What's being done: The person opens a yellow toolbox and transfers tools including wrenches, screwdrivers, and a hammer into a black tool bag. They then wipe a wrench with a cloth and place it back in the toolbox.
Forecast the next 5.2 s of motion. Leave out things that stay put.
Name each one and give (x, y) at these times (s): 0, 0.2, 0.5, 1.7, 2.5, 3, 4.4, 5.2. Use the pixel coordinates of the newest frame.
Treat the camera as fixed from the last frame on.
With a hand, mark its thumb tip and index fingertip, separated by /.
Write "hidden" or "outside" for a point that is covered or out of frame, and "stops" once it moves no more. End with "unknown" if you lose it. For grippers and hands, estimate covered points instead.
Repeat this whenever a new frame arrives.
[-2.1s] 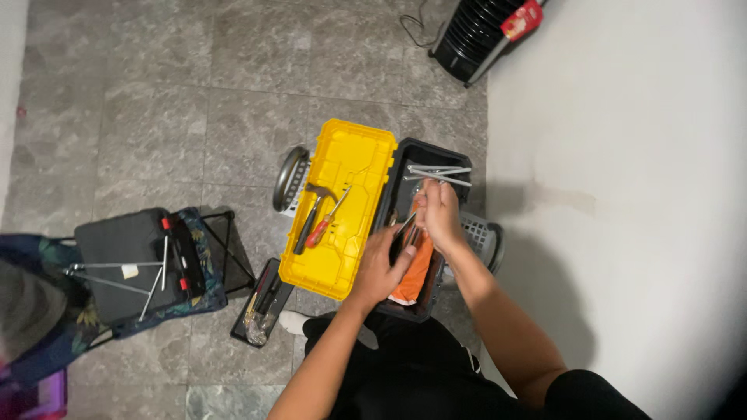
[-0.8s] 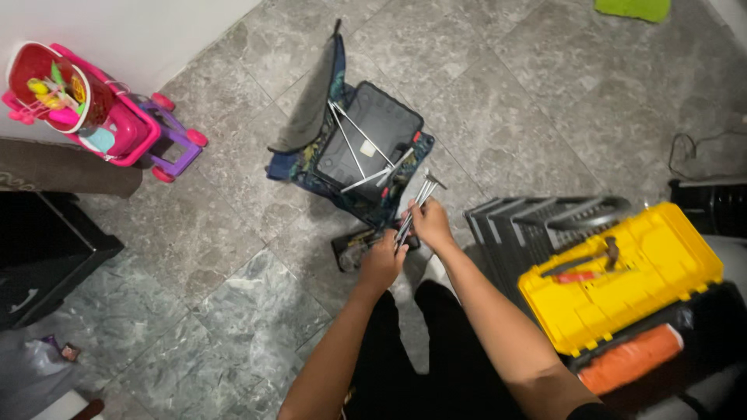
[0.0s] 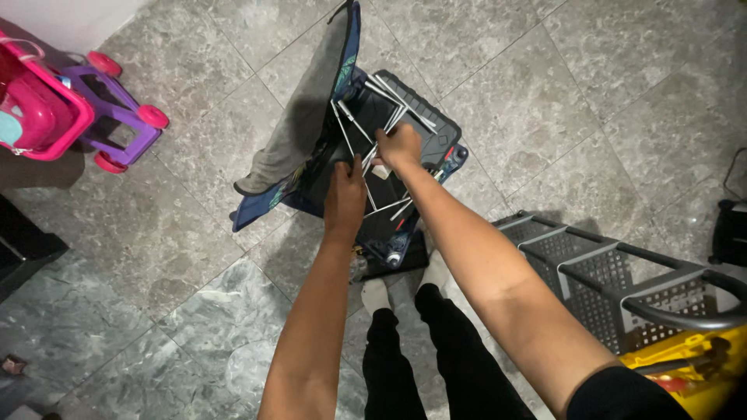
orange roll-up wrench pouch: outside outside outside outside outside outside (480, 325) (358, 147)
left hand: (359, 179)/(356, 157) (357, 178)/(350, 155) (360, 179)/(344, 152) (459, 279)/(428, 240) outside outside (484, 316)/(477, 293) (360, 135)/(353, 128)
right hand: (377, 130)/(384, 141) (371, 126)/(377, 138) (362, 129)/(381, 143) (469, 289)/(483, 281) outside outside outside/(571, 386) (441, 340)/(471, 311)

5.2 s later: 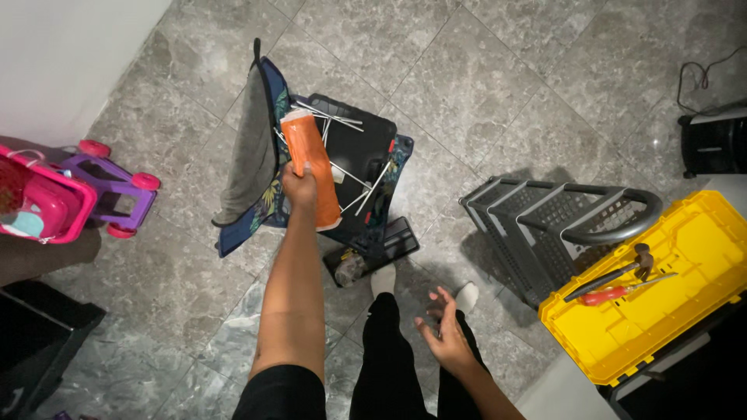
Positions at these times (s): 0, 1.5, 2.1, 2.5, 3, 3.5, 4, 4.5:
orange roll-up wrench pouch: (312, 170) (333, 193) stops
dark Y-shaped socket wrench: (650, 377) (650, 377) (675, 403) (732, 406) (388, 267) (345, 198) (348, 167) (347, 161)
left hand: (309, 160)/(302, 155) outside outside/(731, 418) outside (407, 292)/(408, 287) (349, 214)/(353, 210) (352, 169)/(350, 166) (360, 195)/(348, 170)
right hand: (416, 318)/(440, 285) (688, 398)/(720, 393) outside/(724, 413) outside outside/(547, 409) (456, 381)/(454, 372) (444, 352)/(442, 346) (457, 345)/(454, 337)

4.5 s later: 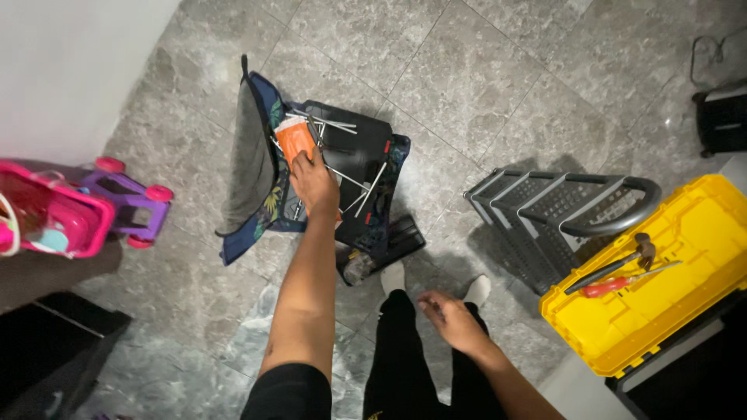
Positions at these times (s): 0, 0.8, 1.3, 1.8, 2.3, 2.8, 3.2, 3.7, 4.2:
dark Y-shaped socket wrench: (317, 141) (333, 159) stops
bunch of long metal wrenches: outside outside outside outside (721, 375) outside outside (439, 269) (396, 197)
small thin dark metal tool: hidden hidden hidden hidden hidden hidden (620, 389) (399, 314) (372, 253)
left hand: (328, 171)/(313, 148) (666, 385)/(670, 357) (701, 401)/(705, 376) (708, 404)/(711, 378) (705, 397)/(705, 372) (713, 395)/(710, 370) (640, 386)/(636, 368) (404, 304)/(402, 292) (368, 250)/(364, 245)
right hand: (420, 305)/(419, 298) (658, 362)/(657, 358) (627, 332)/(630, 336) (620, 338)/(616, 334) (617, 332)/(618, 323) (702, 360)/(700, 350) (654, 389)/(653, 381) (423, 259)/(423, 259) (397, 194)/(404, 183)

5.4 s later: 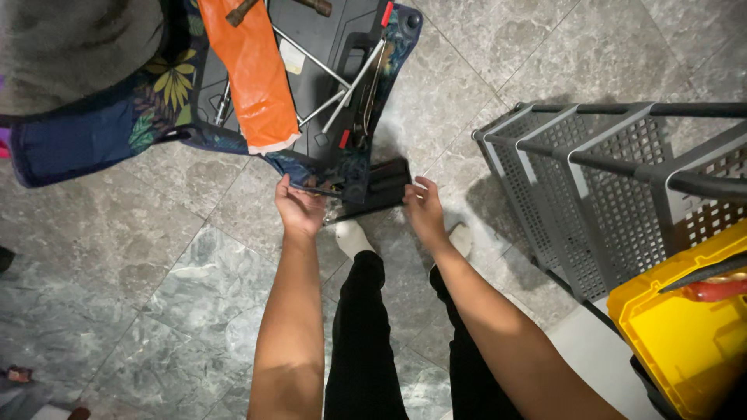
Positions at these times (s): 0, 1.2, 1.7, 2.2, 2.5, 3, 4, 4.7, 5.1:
small thin dark metal tool: (308, 189) (301, 173) (321, 160) hidden hidden hidden hidden hidden hidden
long grey plastic case: (741, 357) (741, 357) (741, 357) (741, 357) (741, 357) outside outside outside outside
left hand: (286, 177)/(299, 169) (304, 168)/(284, 163) (343, 188)/(324, 165) (654, 377)/(647, 319) outside outside outside outside outside
right hand: (409, 191)/(416, 178) (422, 202)/(427, 190) (419, 215)/(421, 202) (624, 367)/(638, 309) outside (716, 349)/outside outside outside outside

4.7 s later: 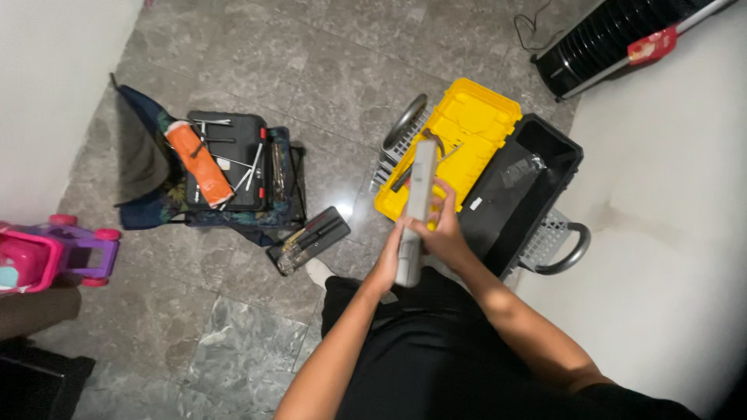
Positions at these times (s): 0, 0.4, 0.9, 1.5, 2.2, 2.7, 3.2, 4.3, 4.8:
long grey plastic case: (417, 212) (372, 233) (348, 236) (412, 233) (531, 235) (522, 235) (528, 238) hidden hidden
grey and lime-green cloth: (138, 152) (138, 152) (138, 152) (138, 152) (138, 152) (138, 152) (138, 152) (138, 152) (133, 177)
left hand: (398, 223)/(415, 213) (372, 263)/(345, 221) (332, 255)/(322, 228) (393, 262)/(391, 249) (422, 239)/(421, 243) (419, 247)/(423, 248) (426, 246)/(427, 247) (220, 222)/(229, 222) (130, 205)/(145, 211)
right hand: (409, 224)/(434, 182) (358, 231)/(384, 201) (338, 231)/(352, 205) (417, 237)/(422, 226) (554, 237)/(563, 231) (544, 232)/(550, 228) (546, 231)/(564, 229) (310, 237)/(311, 215) (263, 242)/(264, 240)

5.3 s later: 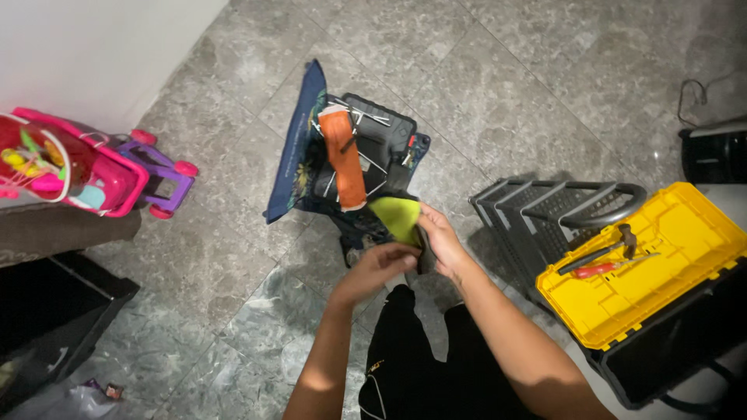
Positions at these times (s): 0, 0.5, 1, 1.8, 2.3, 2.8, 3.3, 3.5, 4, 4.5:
orange roll-up wrench pouch: (343, 157) (339, 145) (339, 143) (327, 153) (357, 181) (596, 334) outside (730, 403) (731, 376) (721, 360)
grey and lime-green cloth: (403, 224) (439, 283) (435, 295) (435, 296) (445, 305) (570, 350) outside outside (707, 402) hidden
left hand: (411, 262)/(418, 254) (351, 173)/(329, 173) (353, 159)/(329, 158) (337, 172)/(314, 165) (362, 197)/(344, 187) (560, 343)/(558, 304) (717, 418)/(691, 365) (715, 381)/(689, 356) (706, 341)/(684, 323) (684, 320)/(659, 300)
right hand: (415, 213)/(402, 203) (442, 265)/(432, 264) (438, 282)/(430, 281) (433, 279)/(424, 282) (442, 291)/(441, 296) (591, 312)/(554, 291) (706, 382)/(686, 364) (721, 380)/(693, 369) (729, 363)/(704, 354) (734, 348)/(713, 341)

